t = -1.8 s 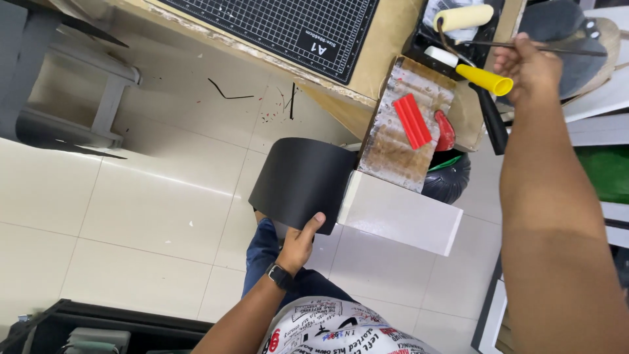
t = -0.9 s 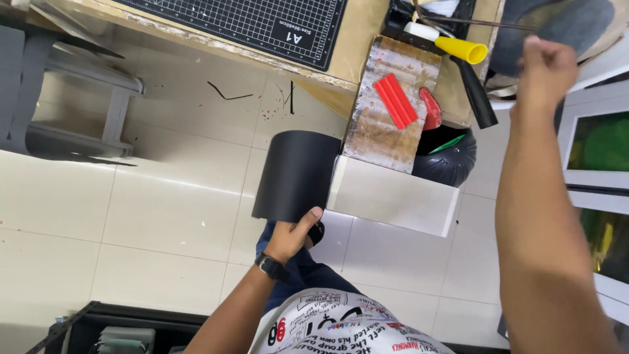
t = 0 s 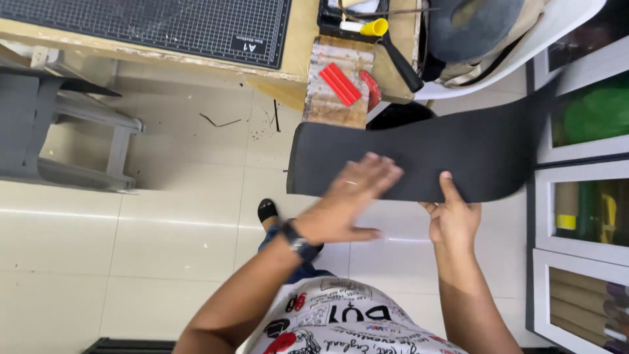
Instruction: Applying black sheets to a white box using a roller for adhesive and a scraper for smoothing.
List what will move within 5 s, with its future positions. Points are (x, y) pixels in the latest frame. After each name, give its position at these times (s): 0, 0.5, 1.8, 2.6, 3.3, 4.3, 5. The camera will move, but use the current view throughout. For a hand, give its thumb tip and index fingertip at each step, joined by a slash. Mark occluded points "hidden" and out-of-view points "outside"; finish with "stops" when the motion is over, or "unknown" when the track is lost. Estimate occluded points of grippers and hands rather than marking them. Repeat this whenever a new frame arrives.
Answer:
black sheet: (428, 157) (442, 171) (415, 173) (416, 173) (420, 173) (352, 167) (341, 159)
left hand: (382, 237)/(396, 171) (313, 191)/(293, 151) (293, 168)/(295, 154) (292, 154)/(293, 138) (297, 179)/(296, 170) (395, 183)/(406, 164) (387, 190)/(402, 173)
right hand: (444, 171)/(454, 169) (438, 182)/(450, 186) (417, 185)/(431, 192) (419, 187)/(433, 193) (420, 188)/(435, 192) (377, 199)/(386, 184) (402, 223)/(425, 214)

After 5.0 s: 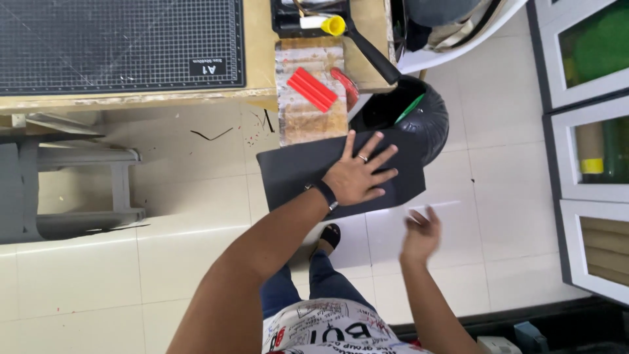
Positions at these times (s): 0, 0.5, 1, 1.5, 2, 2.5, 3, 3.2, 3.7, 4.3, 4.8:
black sheet: (329, 169) (294, 172) (311, 181) (344, 175) (299, 179) stops
red plastic scraper: (312, 89) (305, 84) (359, 142) (317, 213) (370, 215) (349, 191) (350, 184) (347, 150) (347, 149) (349, 191) (349, 189)
left hand: (383, 193)/(397, 173) (346, 201)/(352, 177) (302, 219)/(290, 185) (277, 169)/(281, 171) (281, 193)/(237, 162) (341, 199)/(335, 155) (340, 208)/(332, 156) stops
right hand: (407, 220)/(430, 207) (307, 97)/(310, 70) (352, 128)/(359, 120) (307, 210)/(310, 187) (369, 195)/(357, 184) (357, 194)/(348, 181) (358, 189)/(353, 180) (353, 154)/(350, 143) (354, 153)/(351, 144) (359, 193)/(352, 185) (358, 191)/(351, 186)

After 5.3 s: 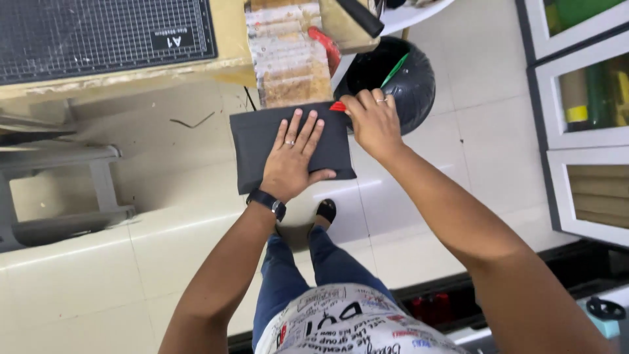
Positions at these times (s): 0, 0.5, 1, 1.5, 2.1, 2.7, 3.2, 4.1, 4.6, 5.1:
black sheet: (291, 148) (288, 148) (338, 140) (331, 141) (328, 139) (327, 140) (331, 135) (334, 138) (330, 140) (327, 143)
red plastic scraper: (339, 107) (351, 164) (290, 179) (271, 175) (270, 180) (262, 151) (280, 144) (290, 159) (320, 120) (377, 114)
left hand: (335, 176)/(322, 122) (252, 160)/(227, 140) (266, 153)/(267, 142) (278, 142)/(266, 135) (276, 132)/(261, 128) (272, 114)/(260, 124) (266, 121)/(265, 121) (282, 131)/(262, 124) (262, 113)/(257, 123) (270, 124)/(260, 125)
right hand: (347, 112)/(342, 100) (338, 156)/(340, 147) (282, 186)/(277, 157) (276, 176)/(271, 168) (272, 180)/(275, 175) (267, 154)/(269, 148) (283, 153)/(286, 133) (288, 168)/(300, 155) (319, 131)/(335, 121) (373, 123)/(392, 118)

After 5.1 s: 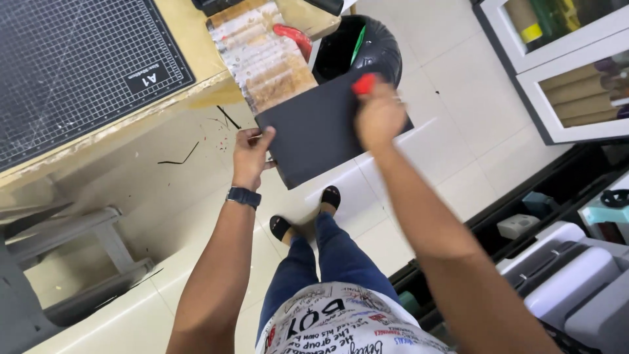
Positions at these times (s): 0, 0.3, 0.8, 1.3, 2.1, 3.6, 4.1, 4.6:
black sheet: (329, 126) (333, 126) (272, 145) (268, 150) (282, 149) stops
red plastic scraper: (365, 85) (403, 126) (356, 156) (339, 144) (314, 97) (340, 132) (341, 140) (329, 130)
left hand: (271, 126)/(260, 131) (282, 137)/(266, 114) (319, 140)/(338, 125) (333, 112)/(349, 86) (324, 167)/(306, 122) stops
right hand: (364, 94)/(380, 84) (394, 116)/(400, 112) (347, 156)/(345, 139) (347, 142)/(340, 136) (318, 97)/(315, 89) (346, 133)/(341, 126) (348, 140)/(343, 134) (334, 138)/(336, 126)

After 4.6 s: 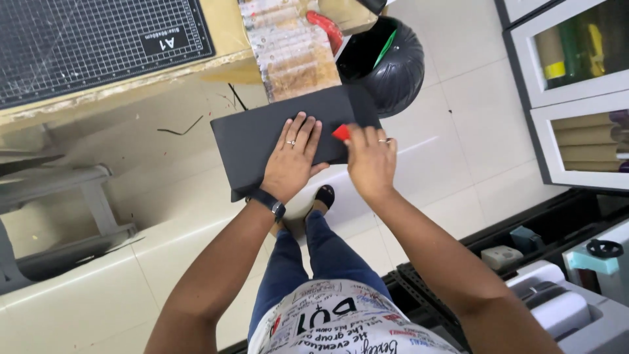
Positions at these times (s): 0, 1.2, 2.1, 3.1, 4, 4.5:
black sheet: (290, 140) (341, 123) (338, 122) (336, 124) (340, 120) (340, 121)
red plastic scraper: (342, 133) (377, 125) (370, 128) (352, 91) (281, 151) (287, 173)
left hand: (327, 166)/(320, 123) (313, 170)/(271, 135) (309, 167)/(270, 137) (313, 169)/(270, 137) (313, 167)/(271, 136) (312, 162)/(276, 139)
right hand: (345, 142)/(350, 129) (381, 135)/(395, 124) (376, 140)/(387, 126) (353, 104)/(361, 82) (292, 152)/(285, 143) (301, 171)/(292, 167)

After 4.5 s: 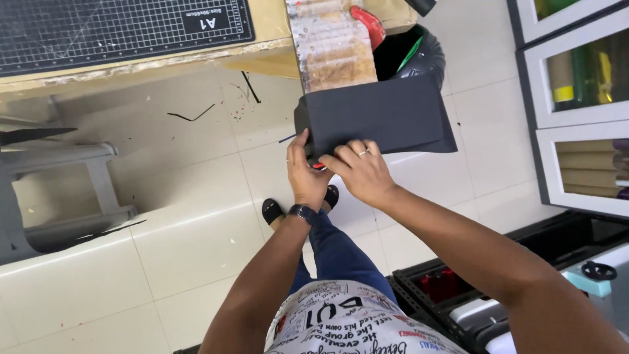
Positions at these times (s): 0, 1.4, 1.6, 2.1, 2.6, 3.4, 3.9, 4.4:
black sheet: (374, 118) (364, 118) (368, 116) (372, 115) (375, 116) (366, 121) (315, 133) (310, 144)
red plastic scraper: (318, 165) (378, 126) (370, 131) (325, 148) (319, 148) (450, 130) (381, 148) (381, 131)
left hand: (339, 157)/(306, 131) (332, 161)/(297, 131) (336, 163)/(299, 133) (327, 158)/(299, 133) (327, 157)/(300, 133) (340, 163)/(297, 128) (341, 158)/(356, 139) (389, 114)/(381, 112)
right hand: (333, 164)/(324, 160) (382, 144)/(382, 135) (372, 145)/(382, 133) (322, 160)/(333, 142) (318, 158)/(327, 136) (446, 122)/(458, 115) (378, 153)/(383, 136) (391, 134)/(386, 127)

